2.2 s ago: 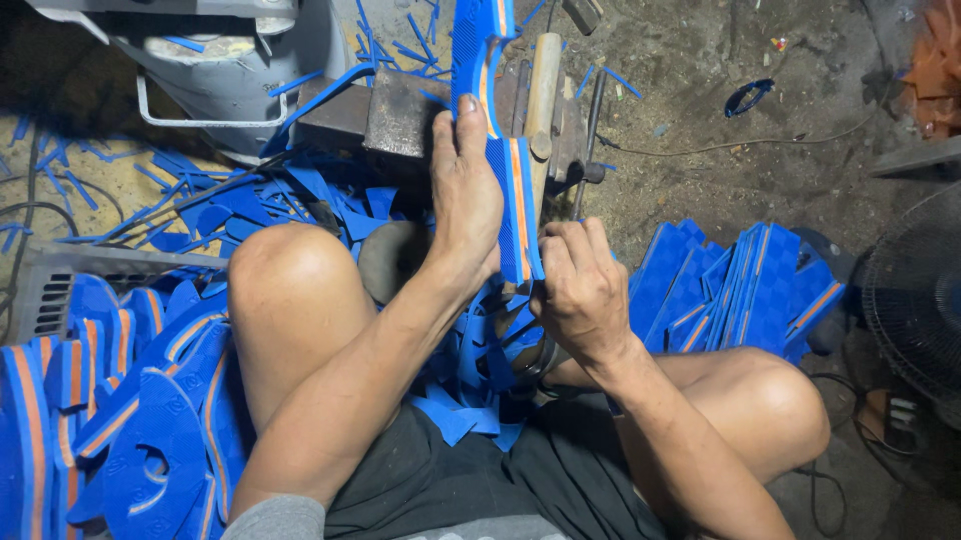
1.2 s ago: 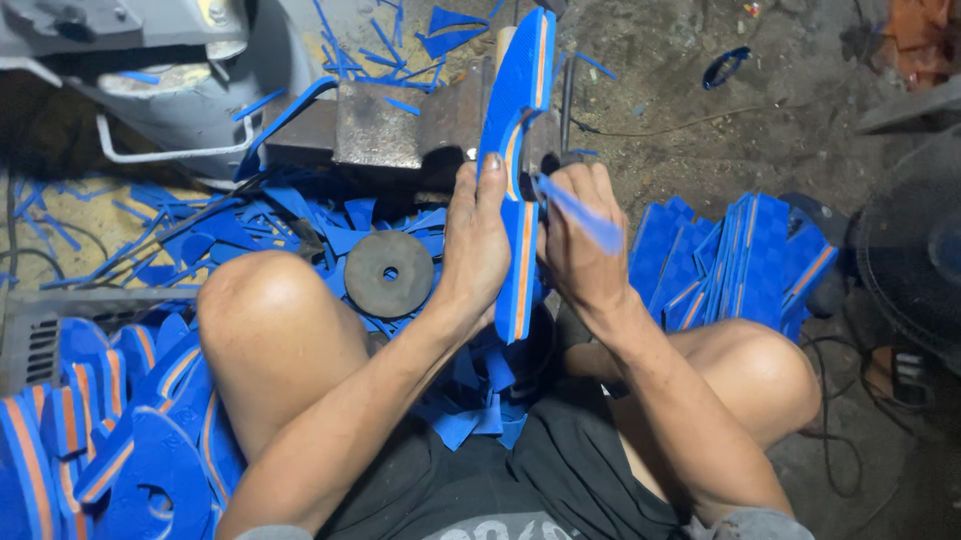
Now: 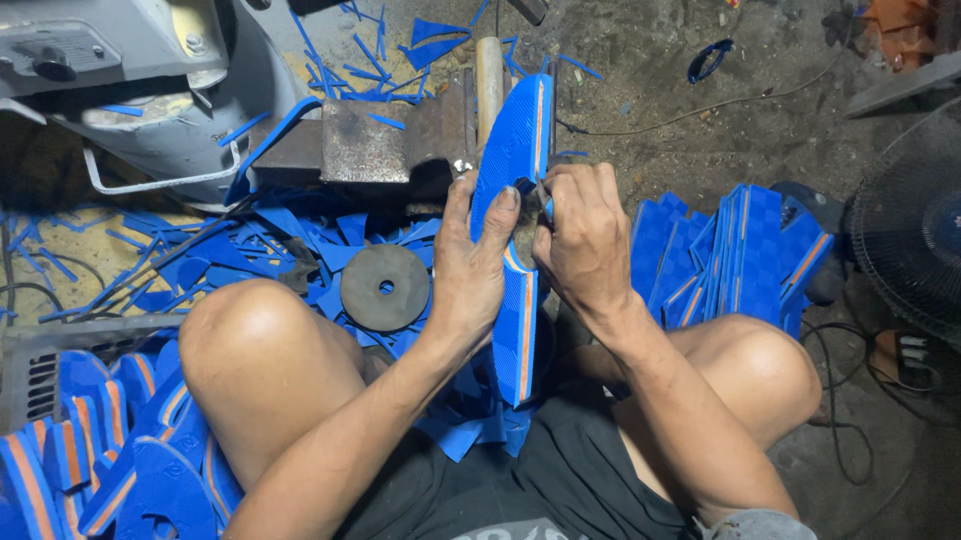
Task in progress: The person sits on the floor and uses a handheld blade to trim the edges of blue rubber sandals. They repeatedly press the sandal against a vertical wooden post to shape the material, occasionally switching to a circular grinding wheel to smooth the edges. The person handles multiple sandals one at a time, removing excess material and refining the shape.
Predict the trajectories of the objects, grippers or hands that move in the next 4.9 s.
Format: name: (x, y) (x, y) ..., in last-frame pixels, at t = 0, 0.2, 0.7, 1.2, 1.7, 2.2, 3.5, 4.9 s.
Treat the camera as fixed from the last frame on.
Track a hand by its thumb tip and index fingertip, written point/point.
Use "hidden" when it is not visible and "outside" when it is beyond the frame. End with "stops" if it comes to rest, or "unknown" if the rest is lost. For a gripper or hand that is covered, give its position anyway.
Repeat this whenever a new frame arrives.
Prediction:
small blue-handled knife: (547, 206) (566, 185) (553, 212) (546, 214) (545, 210) (551, 207) (640, 167) hidden
notched blue rubber piece with orange stripe: (508, 237) (513, 250) (504, 244) (507, 247) (504, 249) (512, 259) (437, 112) (449, 144)
left hand: (511, 194)/(508, 173) (526, 214)/(520, 191) (500, 195)/(506, 188) (505, 202)/(505, 192) (502, 205)/(502, 196) (511, 216)/(507, 202) (389, 149)/(487, 149) (429, 147)/(459, 145)
right hand: (554, 218)/(550, 188) (555, 195)/(560, 184) (554, 217)/(550, 196) (554, 221)/(552, 201) (551, 220)/(548, 201) (559, 211)/(558, 197) (595, 170)/(596, 164) (502, 257)/(506, 232)

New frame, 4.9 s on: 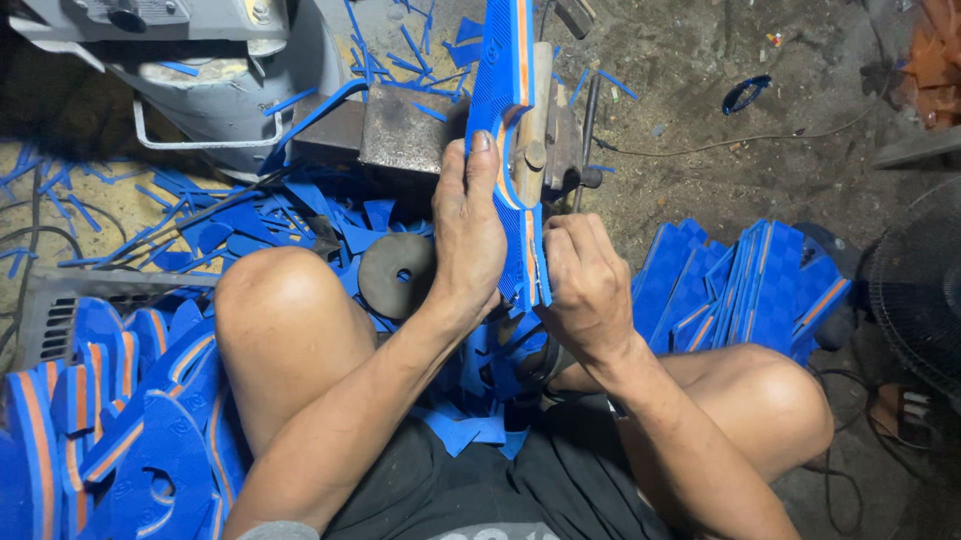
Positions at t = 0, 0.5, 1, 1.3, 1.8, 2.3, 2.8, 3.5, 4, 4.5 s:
small blue-handled knife: hidden hidden hidden hidden (554, 242) (606, 236) (604, 253) (580, 251) (555, 216) (569, 217)
notched blue rubber piece with orange stripe: (500, 143) (509, 146) (508, 151) (499, 154) (518, 158) (502, 164) (473, 142) (481, 113) (2, 408) (61, 445)
left hand: (481, 143)/(508, 145) (488, 154)/(512, 166) (487, 164)/(512, 172) (482, 165)/(498, 158) (497, 167)/(515, 180) (475, 168)/(502, 165) (456, 149)/(435, 136) (494, 145)/(445, 95) (44, 432)/outside (52, 451)/(6, 449)
right hand: (535, 260)/(544, 236) (545, 256)/(551, 238) (547, 258)/(550, 236) (540, 255)/(548, 236) (549, 254)/(556, 237) (593, 237)/(580, 218) (561, 249)/(558, 240) (553, 248)/(581, 257) (524, 227)/(555, 230) (536, 226)/(566, 228)

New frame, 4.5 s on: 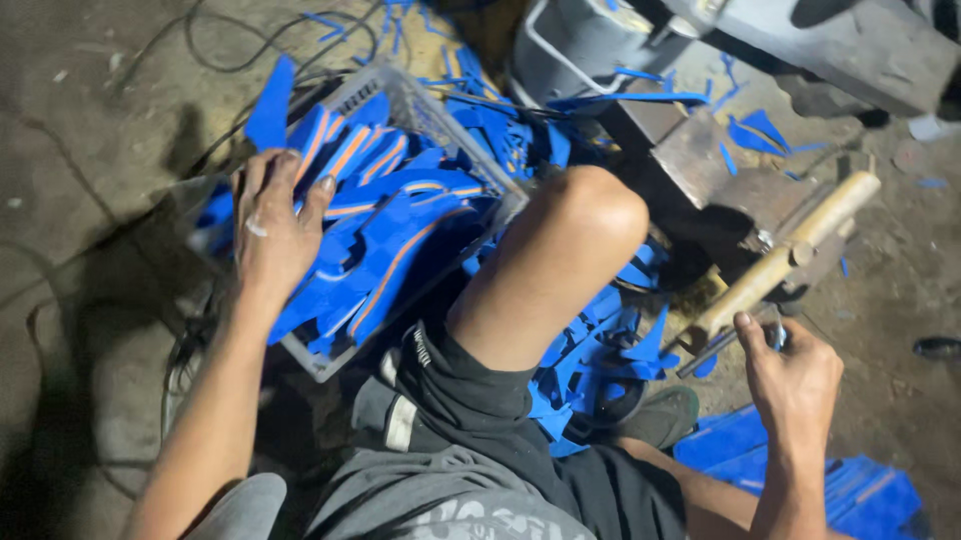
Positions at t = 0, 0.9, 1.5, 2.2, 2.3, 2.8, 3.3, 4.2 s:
small blue-handled knife: (779, 334) outside outside (822, 328) (805, 316) (767, 344) (814, 350) (866, 378)
blue rubber piece with wavy orange-striped edge: (789, 446) (789, 446) (818, 465) (813, 263) (787, 258) (749, 218) (737, 237) (736, 259)
left hand: (326, 187)/(304, 162) (705, 460)/(707, 439) (784, 485)/(776, 465) (848, 264)/(810, 225) (822, 236)/(783, 204) (786, 179)/(725, 164) (740, 185)/(752, 241) (735, 198)/(752, 249)
right hand: (745, 319)/(763, 341) outside outside (821, 319)/(792, 298) (798, 303)/(767, 287) (762, 326)/(725, 320) (788, 349)/(810, 316) (780, 331)/(795, 318)

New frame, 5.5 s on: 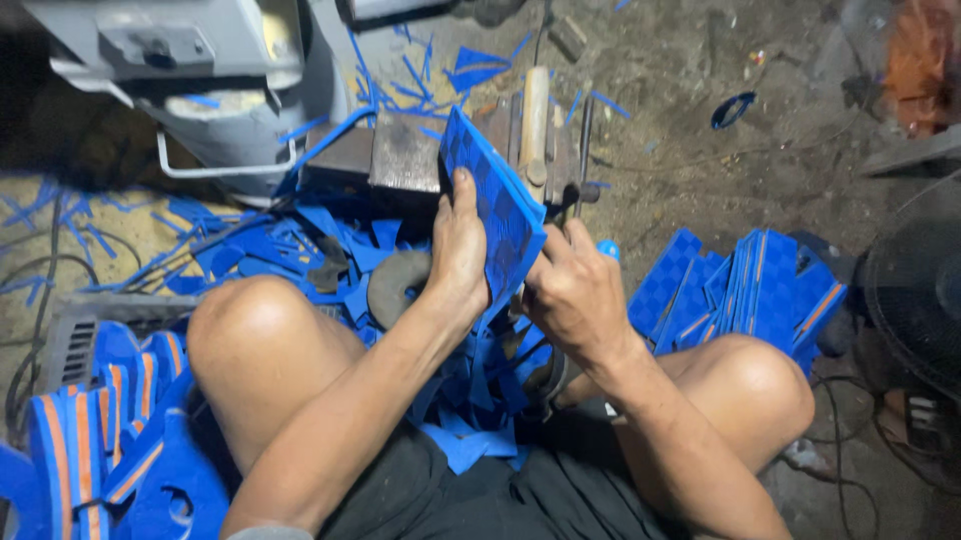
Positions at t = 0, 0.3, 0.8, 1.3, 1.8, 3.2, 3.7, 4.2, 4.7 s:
small blue-handled knife: (605, 251) (609, 255) (616, 254) (635, 250) hidden hidden hidden hidden (656, 173)
blue rubber piece with wavy orange-striped edge: (495, 213) (498, 208) (514, 213) (531, 231) (536, 241) (521, 278) (520, 285) (533, 295) (540, 315)
left hand: (457, 173)/(484, 178) (462, 170)/(489, 169) (480, 178)/(511, 191) (506, 196)/(534, 205) (512, 210)/(538, 214) (507, 227)/(530, 237) (508, 228)/(535, 249) (522, 239)/(542, 246) (541, 263)/(562, 281)
right hand: (523, 289)/(523, 259) (522, 294)/(523, 262) (528, 275)/(532, 258) (554, 255)/(552, 240) (559, 247)/(560, 241) (548, 256)/(547, 240) (549, 222)/(554, 214) (569, 195)/(571, 188) (630, 181)/(627, 178)

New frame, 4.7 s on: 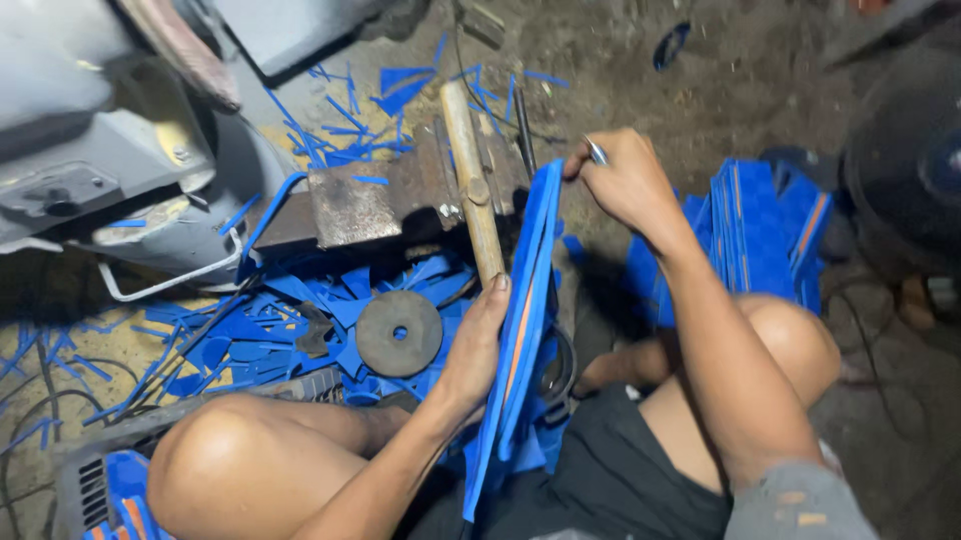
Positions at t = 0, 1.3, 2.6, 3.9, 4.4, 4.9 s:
small blue-handled knife: (595, 152) (619, 230) (621, 245) hidden hidden hidden
blue rubber piece with wavy orange-striped edge: (518, 330) (447, 165) (465, 202) (496, 225) (504, 237) (503, 241)
left hand: (502, 280)/(532, 288) (399, 203)/(457, 168) (406, 187)/(447, 175) (455, 202)/(487, 193) (467, 217)/(496, 211) (467, 221)/(496, 215)
right hand: (571, 167)/(568, 164) (563, 221)/(581, 199) (541, 259)/(529, 230) (517, 273)/(523, 246) (519, 266)/(520, 250) (517, 252)/(521, 234)

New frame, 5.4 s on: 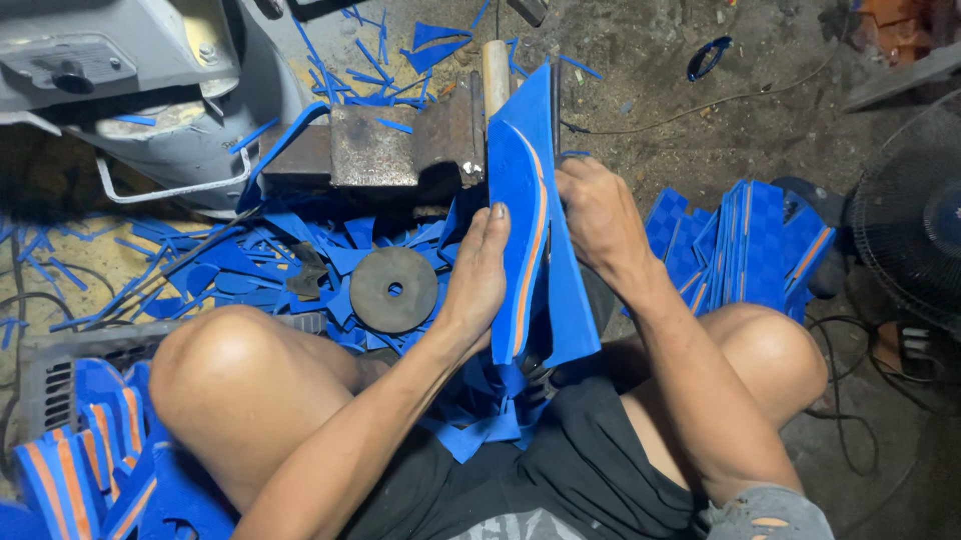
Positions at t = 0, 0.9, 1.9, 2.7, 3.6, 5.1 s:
blue rubber piece with wavy orange-striped edge: (526, 233) (515, 248) (506, 238) (525, 246) (499, 264) (481, 226)
left hand: (497, 207)/(525, 208) (497, 214)/(504, 220) (483, 217)/(490, 229) (513, 206)/(518, 228) (488, 218)/(507, 251) (464, 167)/(491, 161)
right hand: (542, 203)/(543, 191) (530, 205)/(539, 195) (527, 178)/(534, 169) (557, 208)/(567, 200) (574, 219)/(565, 204) (578, 231)/(589, 219)

